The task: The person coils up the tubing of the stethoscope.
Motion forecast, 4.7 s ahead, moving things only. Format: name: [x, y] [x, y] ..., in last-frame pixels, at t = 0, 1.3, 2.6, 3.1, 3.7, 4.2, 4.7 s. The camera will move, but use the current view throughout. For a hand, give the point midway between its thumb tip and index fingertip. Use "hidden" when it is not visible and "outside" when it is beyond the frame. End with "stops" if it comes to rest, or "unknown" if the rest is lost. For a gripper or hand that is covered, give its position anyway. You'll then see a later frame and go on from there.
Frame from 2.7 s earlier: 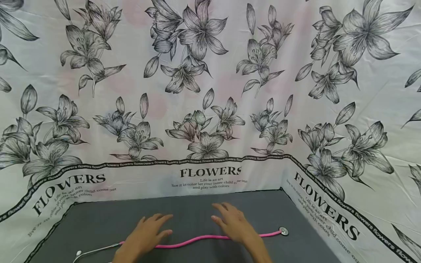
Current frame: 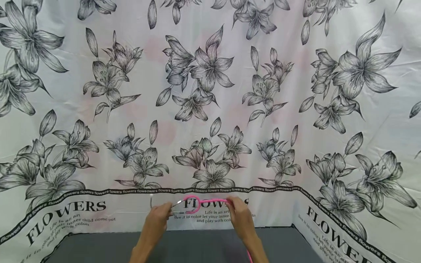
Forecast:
pink stethoscope: [212, 200] [205, 202] [201, 229] [201, 231] [199, 230] [200, 229] [201, 227]
left hand: [176, 209] [175, 214] [202, 226] [203, 226] [201, 226] stops
right hand: [229, 198] [237, 209] [205, 220] [207, 218] [205, 217] [210, 216] [215, 213]

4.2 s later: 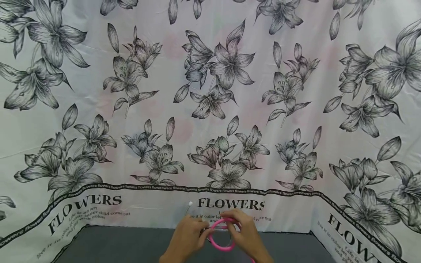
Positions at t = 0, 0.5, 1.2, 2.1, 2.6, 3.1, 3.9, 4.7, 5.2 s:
pink stethoscope: [220, 233] [222, 231] [222, 229] [208, 218] [206, 217] [218, 227] [224, 232] [226, 234] [228, 238]
left hand: [214, 230] [215, 228] [216, 221] [203, 210] [199, 211] [215, 221] [224, 229] [228, 239] [227, 233]
right hand: [226, 218] [232, 215] [225, 220] [204, 240] [203, 252] [222, 225] [232, 217] [231, 220] [235, 219]

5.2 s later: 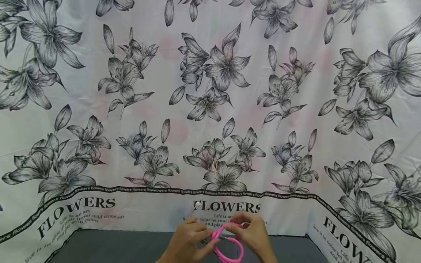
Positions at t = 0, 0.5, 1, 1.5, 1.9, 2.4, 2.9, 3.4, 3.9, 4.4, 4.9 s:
pink stethoscope: [222, 241] [213, 223] [204, 215] [208, 221] [210, 225] [215, 231] [218, 234] [221, 237] [224, 240] [219, 228] [211, 220]
left hand: [221, 237] [209, 216] [199, 209] [204, 214] [211, 221] [215, 227] [220, 238] [220, 241] [223, 240] [216, 223] [208, 216]
right hand: [229, 222] [218, 230] [204, 243] [207, 247] [215, 229] [221, 225] [224, 224] [228, 225] [232, 227] [219, 230] [208, 234]

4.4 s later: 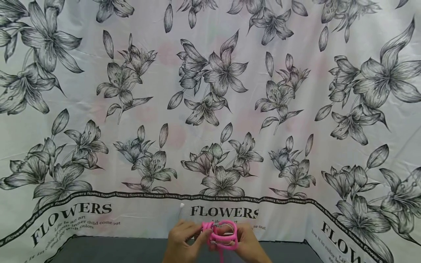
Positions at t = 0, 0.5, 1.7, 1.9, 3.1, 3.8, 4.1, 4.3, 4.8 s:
pink stethoscope: [217, 233] [209, 225] [203, 233] [208, 236] [213, 242] [215, 243] [212, 232] [207, 224] [197, 215]
left hand: [214, 228] [206, 220] [205, 232] [206, 233] [211, 252] [211, 251] [211, 235] [206, 228] [196, 221]
right hand: [217, 235] [206, 240] [209, 243] [214, 242] [222, 229] [222, 232] [216, 234] [210, 239] [199, 241]

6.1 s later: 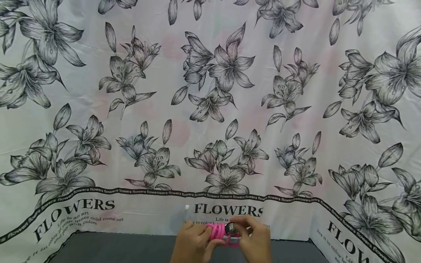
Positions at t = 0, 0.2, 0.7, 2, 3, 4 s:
pink stethoscope: [221, 232] [223, 232] [218, 232] [220, 227] [214, 220] [218, 222]
left hand: [220, 240] [224, 239] [216, 243] [221, 233] [214, 228] [217, 228]
right hand: [235, 220] [239, 220] [233, 221] [237, 217] [227, 213] [230, 215]

